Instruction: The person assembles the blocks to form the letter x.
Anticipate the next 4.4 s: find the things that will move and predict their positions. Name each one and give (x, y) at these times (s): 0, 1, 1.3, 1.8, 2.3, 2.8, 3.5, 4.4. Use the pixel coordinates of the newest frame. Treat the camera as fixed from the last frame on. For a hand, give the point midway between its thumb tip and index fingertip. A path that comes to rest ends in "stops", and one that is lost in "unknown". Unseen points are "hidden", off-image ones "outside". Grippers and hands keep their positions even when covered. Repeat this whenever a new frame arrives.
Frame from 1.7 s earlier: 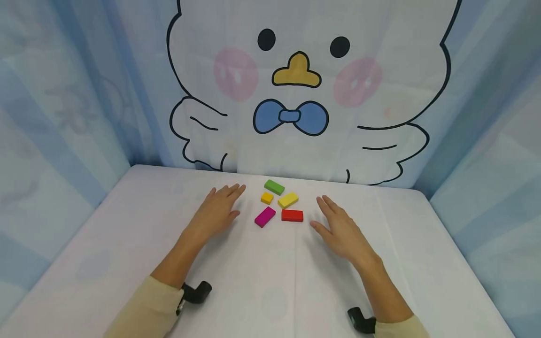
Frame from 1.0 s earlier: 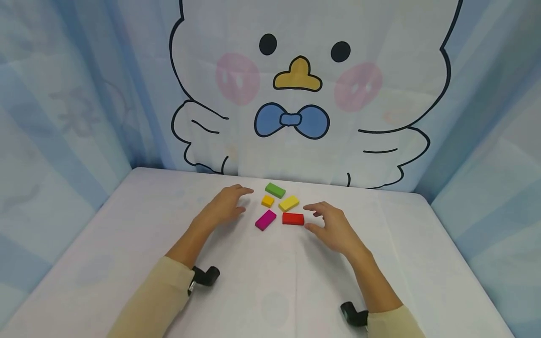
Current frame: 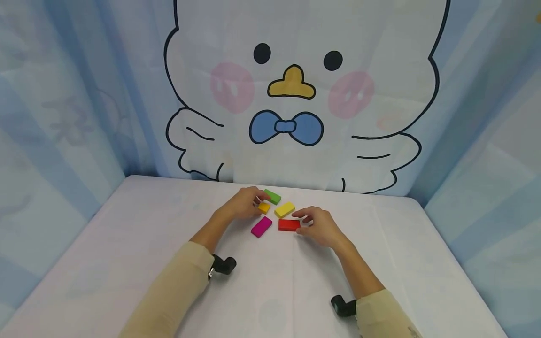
small orange-yellow square block: (264, 207) (265, 208) (263, 208) (262, 209) (270, 225) (276, 252) (283, 260) (283, 260)
left hand: (268, 206) (268, 209) (267, 208) (267, 209) (275, 227) (283, 253) (289, 262) (278, 268)

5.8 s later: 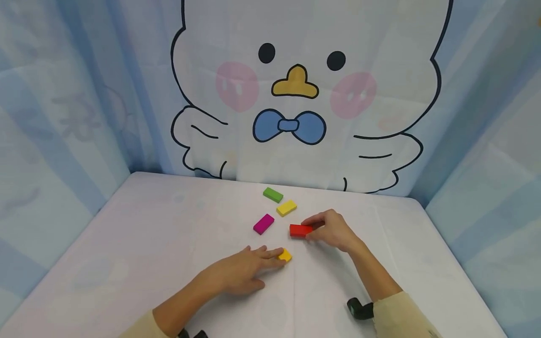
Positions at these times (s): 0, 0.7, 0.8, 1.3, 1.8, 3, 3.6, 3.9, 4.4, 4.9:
red rectangular block: (301, 231) (311, 251) (309, 255) (308, 263) (309, 262) (299, 271) stops
right hand: (305, 229) (315, 251) (314, 255) (313, 264) (313, 260) (301, 272) (299, 274) (298, 274) (299, 270) (296, 263)

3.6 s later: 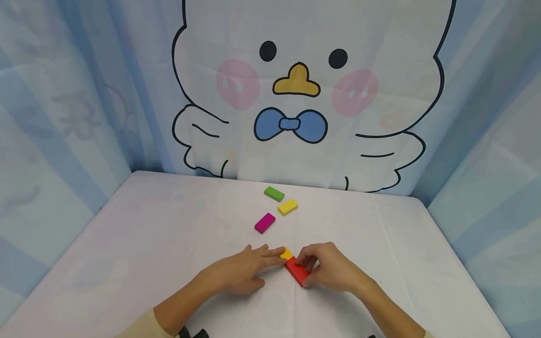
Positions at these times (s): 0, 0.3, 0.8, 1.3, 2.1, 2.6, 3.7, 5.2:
magenta rectangular block: (265, 223) (265, 223) (265, 223) (265, 223) (265, 223) (265, 223) (267, 222) (264, 242)
left hand: (277, 272) (277, 271) (278, 271) (272, 261) (265, 248) (266, 227) (271, 223) (268, 244)
right hand: (300, 273) (300, 273) (300, 269) (297, 262) (295, 265) stops

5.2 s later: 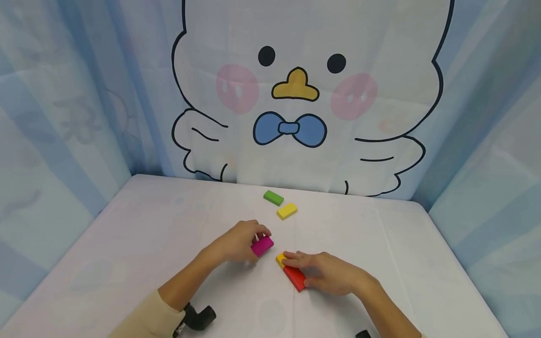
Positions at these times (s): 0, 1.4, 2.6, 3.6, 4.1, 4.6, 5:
magenta rectangular block: (262, 246) (264, 265) (270, 270) stops
left hand: (267, 248) (270, 268) (272, 270) (270, 270) (268, 261) (276, 262) (280, 269)

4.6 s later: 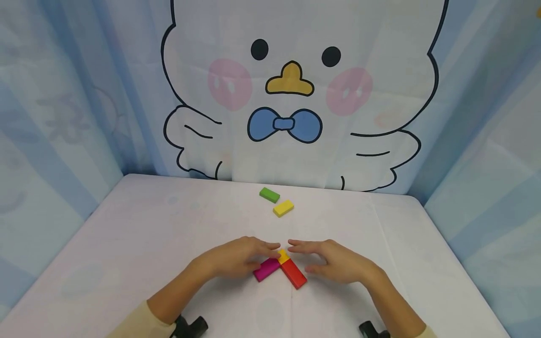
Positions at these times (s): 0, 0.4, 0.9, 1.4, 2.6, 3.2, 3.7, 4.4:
right hand: (298, 259) (303, 255) (304, 254) (302, 241) (291, 204) (289, 204) (286, 207) (287, 208)

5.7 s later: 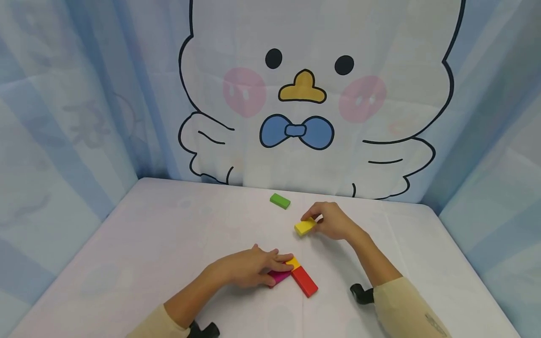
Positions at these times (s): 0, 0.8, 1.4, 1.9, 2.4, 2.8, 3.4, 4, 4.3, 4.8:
yellow rectangular block: (305, 226) (307, 241) (306, 248) (306, 253) stops
right hand: (308, 225) (310, 239) (309, 246) (308, 251) (309, 250) (308, 251) (309, 251) (308, 252) (309, 248) (308, 255)

